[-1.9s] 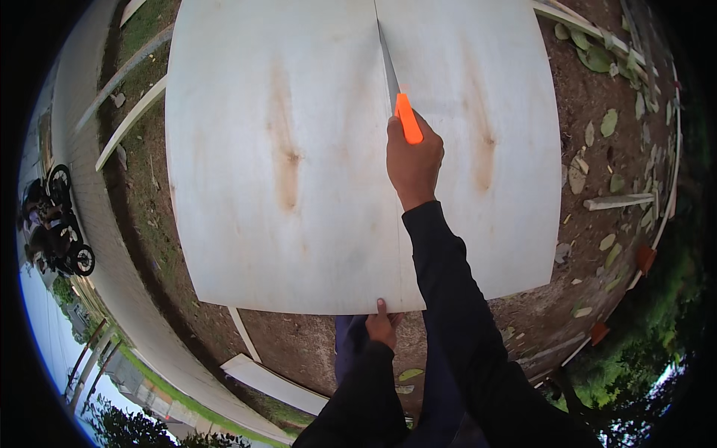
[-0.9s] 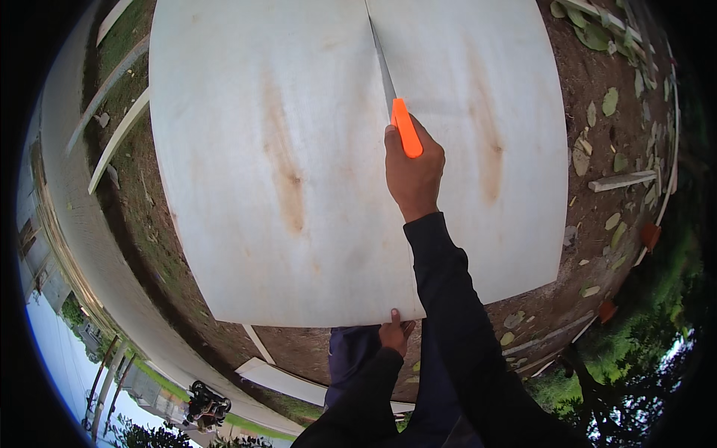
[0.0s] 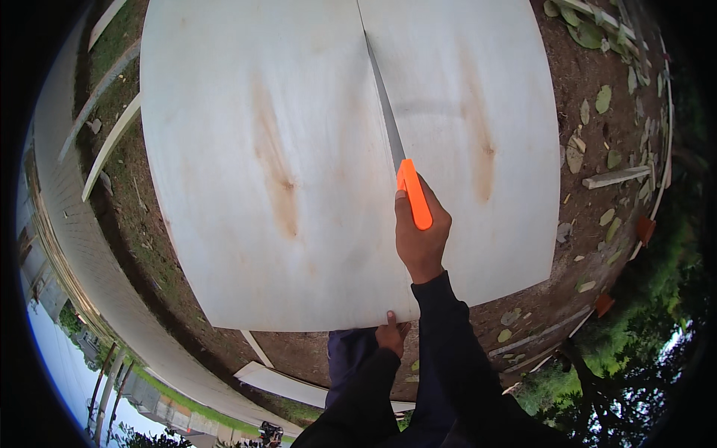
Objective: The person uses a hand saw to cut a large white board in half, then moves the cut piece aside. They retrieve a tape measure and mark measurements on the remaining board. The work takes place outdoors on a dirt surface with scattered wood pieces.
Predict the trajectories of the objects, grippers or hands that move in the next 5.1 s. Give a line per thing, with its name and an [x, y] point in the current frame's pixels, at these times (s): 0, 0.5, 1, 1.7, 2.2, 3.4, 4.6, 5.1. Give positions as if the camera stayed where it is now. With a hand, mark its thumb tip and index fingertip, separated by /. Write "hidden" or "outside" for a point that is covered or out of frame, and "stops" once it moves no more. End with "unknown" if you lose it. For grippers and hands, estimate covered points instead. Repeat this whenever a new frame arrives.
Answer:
hand saw with orange handle: [399, 148] [397, 142] [393, 122] [403, 154] [399, 145] [412, 177] [407, 170] [404, 157]
right hand: [400, 182]/[404, 162] [399, 180]/[405, 156] [398, 158]/[399, 143] [409, 198]/[414, 176] [407, 186]/[413, 163] [415, 214]/[422, 189] [413, 215]/[421, 188] [410, 200]/[414, 179]

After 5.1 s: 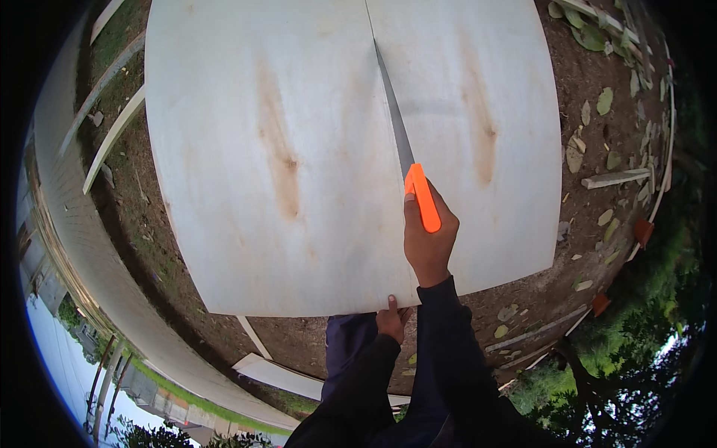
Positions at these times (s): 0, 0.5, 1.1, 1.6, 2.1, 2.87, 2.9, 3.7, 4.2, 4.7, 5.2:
hand saw with orange handle: [407, 153] [408, 105] [398, 131] [406, 173] [406, 154] [406, 174] [404, 158] [408, 167] [386, 152] [419, 106] [418, 93]
left hand: [398, 299]/[397, 298] [394, 293]/[400, 296] [395, 297]/[394, 295] [399, 299]/[396, 297] [396, 294]/[397, 294] [394, 299]/[396, 299] [393, 298]/[396, 299] [395, 293]/[395, 292] [396, 288]/[399, 289] [391, 284]/[398, 285] [391, 285]/[398, 286]
right hand: [411, 195]/[415, 175] [406, 134]/[407, 136] [400, 167]/[404, 150] [411, 212]/[419, 189] [409, 187]/[413, 167] [408, 193]/[411, 175] [407, 193]/[410, 176] [411, 203]/[414, 186] [389, 194]/[393, 173] [418, 132]/[420, 142] [416, 121]/[420, 133]

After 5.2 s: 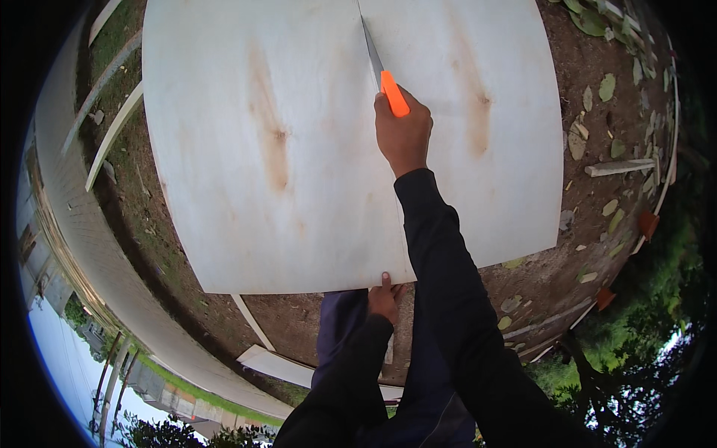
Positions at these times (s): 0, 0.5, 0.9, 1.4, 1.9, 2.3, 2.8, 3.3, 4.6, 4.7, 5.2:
hand saw with orange handle: [384, 75] [375, 108] [383, 90] [380, 117] [386, 165] [383, 159] [388, 180] [384, 148] [384, 88] [383, 88] [383, 131]
right hand: [385, 104]/[390, 115] [378, 140]/[377, 137] [386, 120]/[385, 118] [387, 150]/[387, 141] [391, 195]/[395, 175] [388, 195]/[393, 176] [392, 220]/[400, 197] [390, 182]/[393, 166] [385, 161]/[388, 158] [383, 124]/[389, 132] [387, 165]/[388, 158]

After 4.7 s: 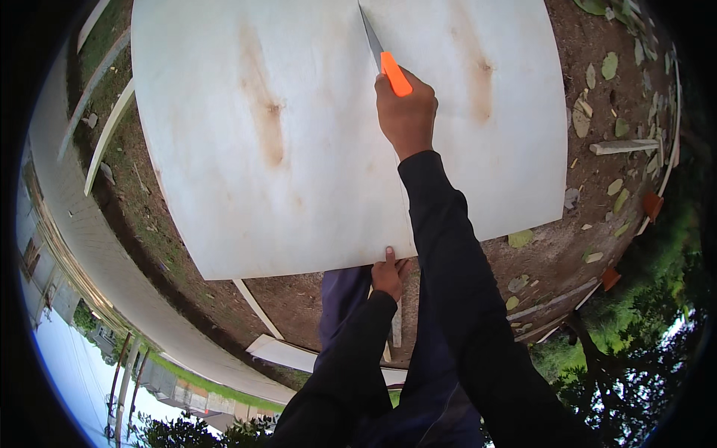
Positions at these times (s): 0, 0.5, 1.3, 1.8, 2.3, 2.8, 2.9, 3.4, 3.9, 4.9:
hand saw with orange handle: [383, 56] [386, 99] [385, 88] [385, 133] [400, 160] [395, 163] [389, 96] [395, 73] [387, 108] [410, 185]
right hand: [385, 92]/[391, 101] [391, 133]/[392, 127] [386, 131]/[392, 112] [393, 177]/[398, 156] [407, 192]/[409, 171] [403, 210]/[412, 186] [389, 128]/[394, 110] [394, 101]/[396, 95] [389, 146]/[394, 126] [415, 228]/[421, 203]

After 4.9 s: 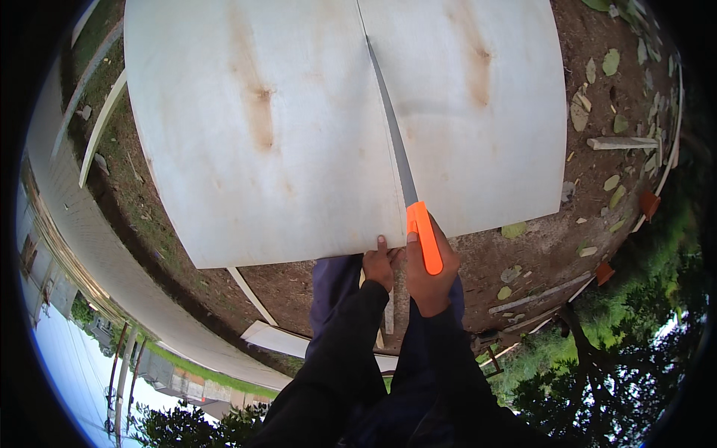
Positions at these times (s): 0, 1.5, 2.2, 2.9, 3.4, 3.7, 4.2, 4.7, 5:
hand saw with orange handle: [408, 180] [402, 97] [407, 191] [394, 151] [404, 185] [384, 105] [401, 169] [396, 116] [393, 166]
left hand: [387, 238]/[389, 242] [382, 227]/[391, 231] [383, 223]/[389, 229] [378, 211]/[383, 217] [374, 200]/[382, 210] [372, 201]/[381, 207] [371, 188]/[381, 194] [375, 192]/[384, 195] [376, 196]/[384, 198]
right hand: [409, 225]/[417, 199] [404, 135]/[405, 124] [412, 238]/[420, 215] [400, 195]/[407, 174] [407, 236]/[416, 209] [384, 142]/[386, 129] [400, 225]/[416, 198] [400, 154]/[405, 134] [397, 217]/[408, 190]

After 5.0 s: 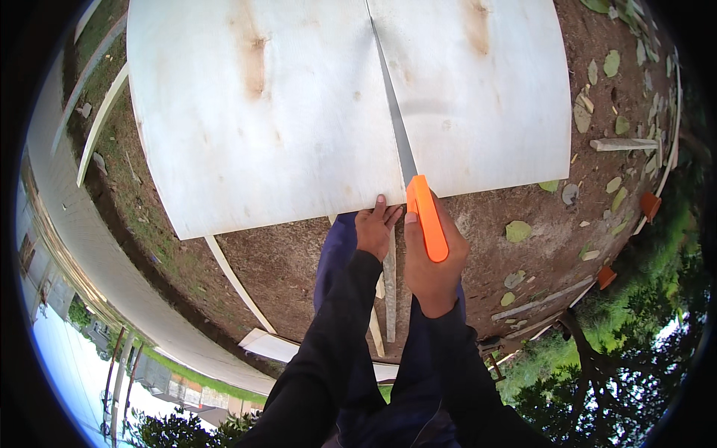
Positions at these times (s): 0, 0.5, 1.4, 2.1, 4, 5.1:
hand saw with orange handle: [407, 158] [400, 124] [401, 124] [406, 152] [414, 182] [404, 126]
right hand: [412, 212]/[423, 183] [408, 170]/[414, 150] [408, 169]/[413, 149] [414, 200]/[424, 176] [415, 219]/[426, 195] [409, 175]/[416, 157]

